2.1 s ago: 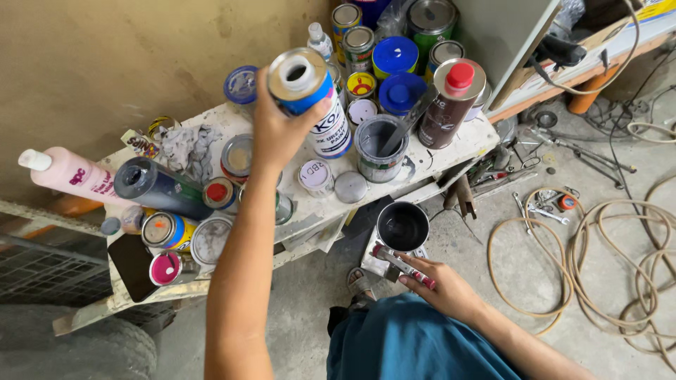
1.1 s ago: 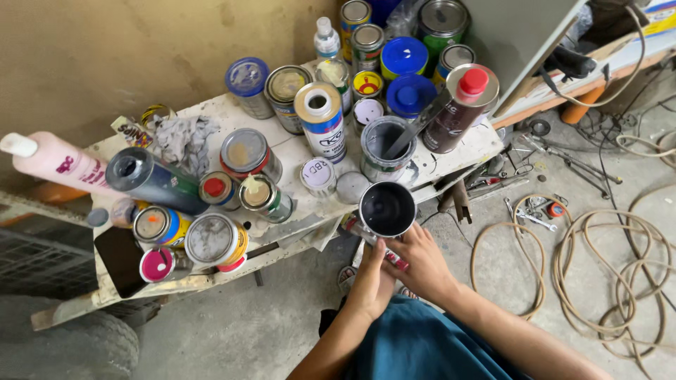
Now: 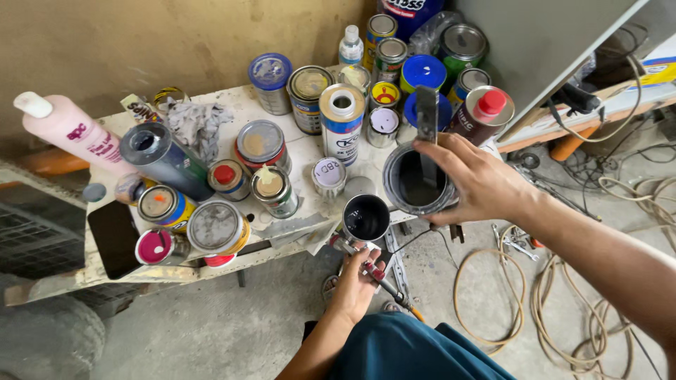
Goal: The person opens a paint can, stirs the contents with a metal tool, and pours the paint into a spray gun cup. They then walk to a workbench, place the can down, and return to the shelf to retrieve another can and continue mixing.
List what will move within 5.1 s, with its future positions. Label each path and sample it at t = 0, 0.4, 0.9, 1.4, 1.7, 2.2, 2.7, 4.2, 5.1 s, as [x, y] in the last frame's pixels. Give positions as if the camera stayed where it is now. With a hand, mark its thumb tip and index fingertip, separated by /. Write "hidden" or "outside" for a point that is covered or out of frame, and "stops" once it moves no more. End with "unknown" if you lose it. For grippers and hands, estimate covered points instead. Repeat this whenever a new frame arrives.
spray gun with metal cup: [364, 232] [385, 228] [388, 230] [388, 233] stops
open can of gray paint with metal stirrer: [423, 177] [443, 176] [449, 166] [450, 162] [452, 161] [459, 155] [461, 152] [474, 154] [473, 156]
left hand: [364, 253]/[361, 244] [382, 249]/[378, 239] [385, 250]/[381, 241] [384, 253]/[378, 245] [384, 254]/[378, 245] [384, 254]/[380, 245] [384, 255]/[380, 245] [388, 254]/[384, 246] [388, 256]/[385, 247]
right hand: [431, 219]/[421, 143] [446, 227]/[408, 158] [458, 229]/[392, 166] [463, 223]/[390, 164] [461, 218]/[399, 165] [467, 201]/[407, 161] [469, 200]/[406, 159] [471, 199]/[418, 161] [472, 187]/[418, 165]

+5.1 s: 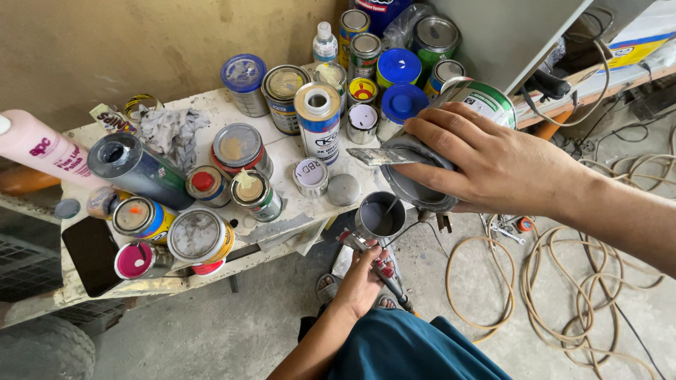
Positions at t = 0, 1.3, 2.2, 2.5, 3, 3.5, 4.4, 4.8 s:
spray gun with metal cup: [378, 229] [378, 233] [362, 256] [363, 239] [383, 222] [379, 224] [308, 276] [297, 284]
open can of gray paint with metal stirrer: [446, 147] [438, 163] [436, 154] [425, 173] [433, 159] [419, 164] [385, 150] [379, 153]
left hand: [375, 251]/[373, 242] [374, 255]/[373, 243] [363, 267]/[367, 251] [363, 257]/[363, 245] [380, 242]/[378, 234] [375, 243]/[376, 235] [313, 289]/[321, 275] [304, 295]/[312, 286]
right hand: [447, 178]/[391, 159] [452, 219]/[436, 117] [422, 191]/[479, 111] [428, 218]/[443, 137] [442, 208]/[413, 144] [431, 210]/[418, 124] [383, 179]/[420, 136] [244, 217]/[259, 146]

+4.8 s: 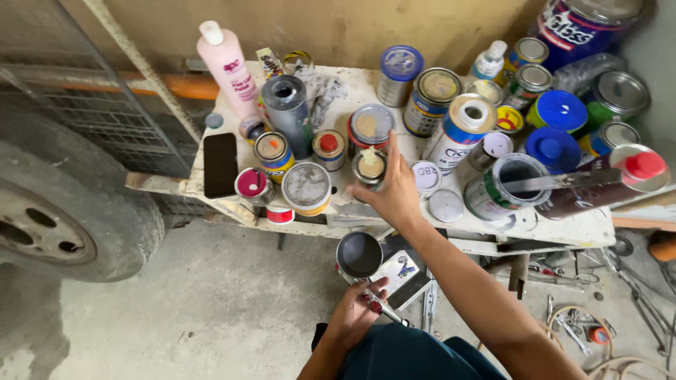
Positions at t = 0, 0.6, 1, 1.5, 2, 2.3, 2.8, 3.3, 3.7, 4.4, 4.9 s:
spray gun with metal cup: [360, 269] [346, 270] [349, 263] [352, 266] [354, 265] stops
right hand: [353, 188]/[398, 132] [374, 194]/[381, 138] [378, 197]/[380, 143] [375, 198]/[372, 149] [374, 163]/[368, 154] [373, 161]/[370, 156] [378, 171]/[376, 159] [375, 166]/[376, 161] [365, 177]/[369, 157] [365, 188]/[367, 171] [367, 188]/[369, 175]

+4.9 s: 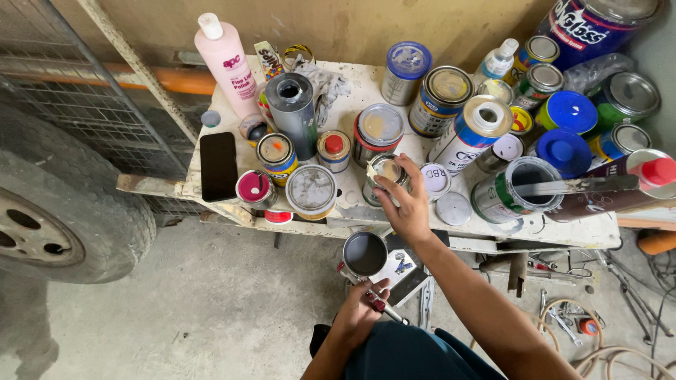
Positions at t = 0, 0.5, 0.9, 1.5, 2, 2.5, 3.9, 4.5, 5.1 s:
spray gun with metal cup: [364, 268] [379, 262] [493, 302] [559, 323] [540, 311] [534, 291] [538, 296] stops
small green-labeled can with taped lid: [383, 179] [377, 184] [377, 184] [377, 184] [377, 184] [377, 184] [377, 184] [375, 183] outside
left hand: [367, 281]/[371, 277] [378, 279]/[390, 275] [477, 311]/[480, 312] [434, 347]/[419, 322] [386, 369]/[372, 340] [385, 374]/[372, 352] [358, 202]/[356, 191] [376, 192]/[366, 171] outside
right hand: [376, 192]/[379, 178] [411, 318]/[410, 274] [466, 327]/[475, 312] [519, 323]/[522, 325] [509, 314]/[516, 312] [502, 296]/[504, 303] [500, 372]/[502, 369] outside outside

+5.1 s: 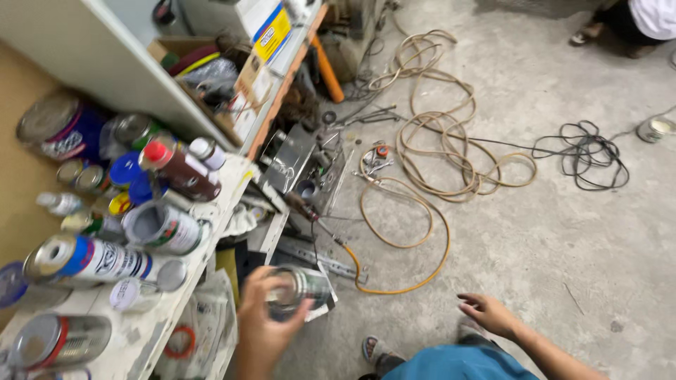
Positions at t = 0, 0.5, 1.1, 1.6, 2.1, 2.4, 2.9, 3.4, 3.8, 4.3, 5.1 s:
small green-labeled can with taped lid: [294, 291] [662, 261] outside outside outside outside outside outside outside hidden outside
left hand: [310, 300]/[285, 281] outside outside outside outside outside outside outside outside unknown
right hand: [456, 304]/[454, 293] [632, 285]/[660, 232] outside outside outside outside outside outside outside outside outside

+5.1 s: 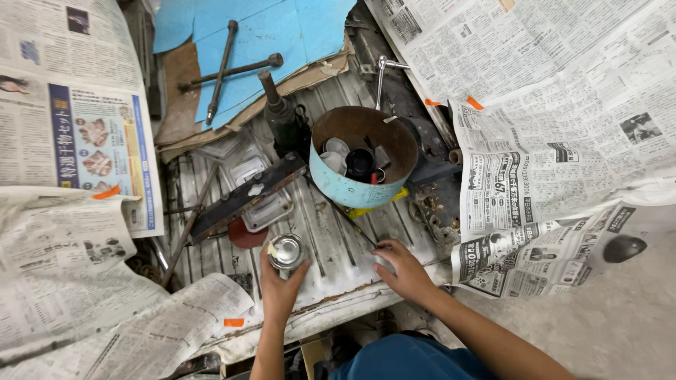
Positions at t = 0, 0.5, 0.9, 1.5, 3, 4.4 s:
black and white newspaper sheet: [549, 201] [549, 201] [549, 201] [549, 201] [547, 191] [497, 179]
left hand: [307, 262]/[275, 239] [312, 262]/[279, 234] [310, 267]/[275, 237] [308, 268]/[279, 240] [303, 271]/[278, 237] [297, 277]/[283, 237]
right hand: [374, 266]/[373, 252] [378, 262]/[376, 251] [375, 261]/[379, 245] [379, 266]/[381, 242] [512, 194]/[503, 184] [438, 215]/[440, 202]

